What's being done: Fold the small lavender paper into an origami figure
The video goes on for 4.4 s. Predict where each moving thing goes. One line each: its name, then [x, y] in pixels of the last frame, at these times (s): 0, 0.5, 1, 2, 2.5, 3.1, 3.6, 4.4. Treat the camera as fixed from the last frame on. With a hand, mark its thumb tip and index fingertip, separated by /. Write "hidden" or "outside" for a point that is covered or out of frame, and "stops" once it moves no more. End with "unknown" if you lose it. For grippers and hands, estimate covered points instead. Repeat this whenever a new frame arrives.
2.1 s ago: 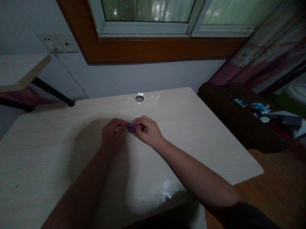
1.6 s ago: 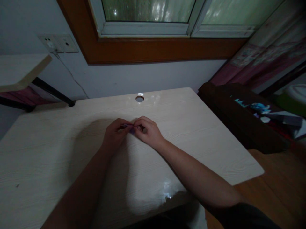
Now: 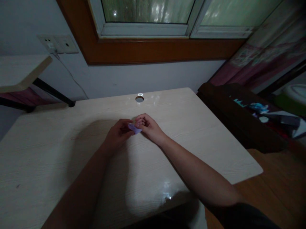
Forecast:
left hand: [134, 133]/[132, 124] [133, 131]/[130, 126] [133, 129]/[130, 125] [131, 128]/[129, 125] [130, 126]/[127, 125] [129, 127]/[125, 124] [133, 129]/[133, 127] [133, 129]/[133, 127]
right hand: [136, 126]/[137, 121] [139, 119]/[136, 121] [137, 124]/[138, 122] [138, 123]/[138, 121] [135, 126]/[134, 126] [136, 126]/[134, 127] stops

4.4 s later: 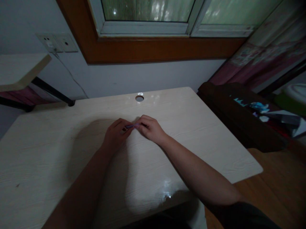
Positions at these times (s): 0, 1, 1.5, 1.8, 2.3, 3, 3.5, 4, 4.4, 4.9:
left hand: [133, 128]/[133, 126] [132, 128]/[131, 128] [127, 123]/[126, 124] [130, 126]/[128, 126] [127, 124]/[127, 125] [130, 126]/[128, 123] [130, 127]/[131, 127] [130, 126]/[129, 126] [131, 126]/[128, 118] [130, 126]/[129, 126]

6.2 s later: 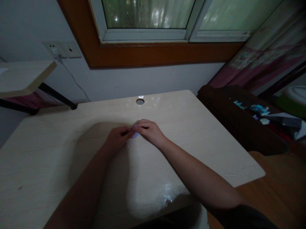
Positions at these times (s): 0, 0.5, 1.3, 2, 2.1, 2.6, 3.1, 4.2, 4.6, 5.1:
small lavender folded paper: [135, 132] [136, 134] [129, 130] [125, 127] [125, 127] [126, 128] [126, 127] [127, 126] [129, 126] [131, 126]
left hand: [134, 133]/[134, 135] [135, 135]/[133, 138] [131, 131]/[130, 134] [128, 129]/[128, 131] [128, 128]/[127, 131] [129, 129]/[128, 132] [129, 128]/[129, 131] [132, 130]/[127, 119] [129, 128]/[130, 120] [131, 128]/[129, 132]

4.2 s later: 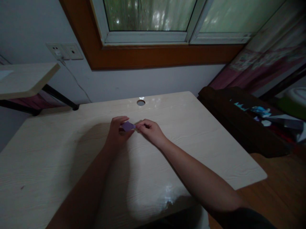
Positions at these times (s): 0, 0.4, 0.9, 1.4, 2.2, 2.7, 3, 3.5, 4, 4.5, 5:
small lavender folded paper: [128, 127] [130, 127] [132, 127] [134, 133] [134, 134] [134, 134] stops
left hand: [133, 131]/[128, 120] [130, 129]/[131, 121] [132, 129]/[130, 133] [135, 133]/[134, 136] [134, 133]/[134, 137] [134, 133]/[134, 137] [134, 133]/[133, 138] [134, 134]/[133, 139] [134, 133]/[132, 140] [133, 131]/[130, 140] [131, 130]/[132, 131]

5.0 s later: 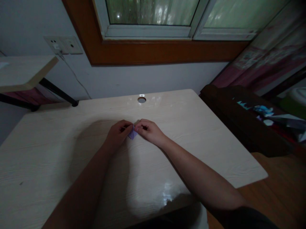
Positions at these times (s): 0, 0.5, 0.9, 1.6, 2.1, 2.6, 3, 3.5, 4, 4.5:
small lavender folded paper: [133, 133] [134, 131] [137, 129] [136, 129] [135, 129] [134, 130] [134, 129] stops
right hand: [135, 129]/[135, 131] [134, 130]/[135, 127] [135, 131]/[134, 127] [134, 131]/[132, 127] [135, 129]/[134, 127] [135, 126]/[135, 124] [135, 127]/[135, 125] [134, 128]/[135, 123] [137, 125]/[139, 119] [136, 126]/[138, 123]

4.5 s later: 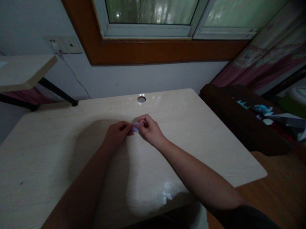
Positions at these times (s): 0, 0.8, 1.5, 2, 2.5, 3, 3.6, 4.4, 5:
right hand: [136, 126]/[138, 122] [140, 121]/[144, 119] [138, 122]/[142, 118] [136, 125]/[137, 119] [142, 121]/[145, 115] [136, 126]/[135, 127] [137, 125]/[136, 126] [140, 123]/[140, 122] [140, 121]/[138, 122]

